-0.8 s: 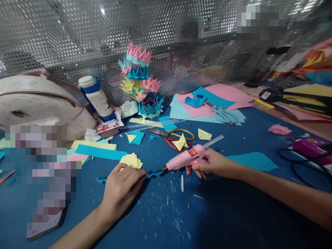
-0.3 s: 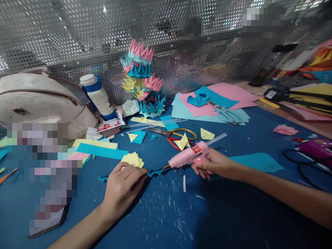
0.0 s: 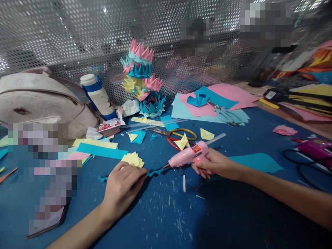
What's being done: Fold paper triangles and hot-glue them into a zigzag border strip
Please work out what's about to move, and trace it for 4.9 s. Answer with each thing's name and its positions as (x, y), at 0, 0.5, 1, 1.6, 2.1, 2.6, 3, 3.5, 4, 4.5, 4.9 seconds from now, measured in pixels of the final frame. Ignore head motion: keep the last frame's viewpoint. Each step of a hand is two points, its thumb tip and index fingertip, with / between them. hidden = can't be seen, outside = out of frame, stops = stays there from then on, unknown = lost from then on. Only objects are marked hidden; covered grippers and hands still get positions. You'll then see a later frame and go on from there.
pink hot glue gun: (190, 156) (191, 155) (192, 154) (194, 152) (194, 154) (195, 153) (203, 130) (248, 129) (252, 133) stops
blue zigzag paper strip: (153, 173) (153, 172) (153, 172) (153, 172) (153, 172) (153, 172) (153, 174) (154, 181) (156, 180) (155, 184) (154, 182)
left hand: (144, 173)/(149, 172) (144, 172)/(148, 172) (144, 172)/(148, 173) (143, 172)/(147, 172) (143, 172)/(147, 172) (143, 172)/(149, 171) (140, 176)/(151, 171) (150, 182)/(153, 178) (152, 180)/(151, 179) stops
right hand: (192, 163)/(198, 173) (191, 162)/(200, 173) (193, 162)/(202, 170) (194, 160)/(203, 167) (194, 161)/(203, 168) (194, 162)/(196, 166) (199, 140)/(199, 143) (243, 133)/(243, 136) (278, 161)/(267, 148) (157, 138)/(152, 135) (152, 137)/(153, 138)

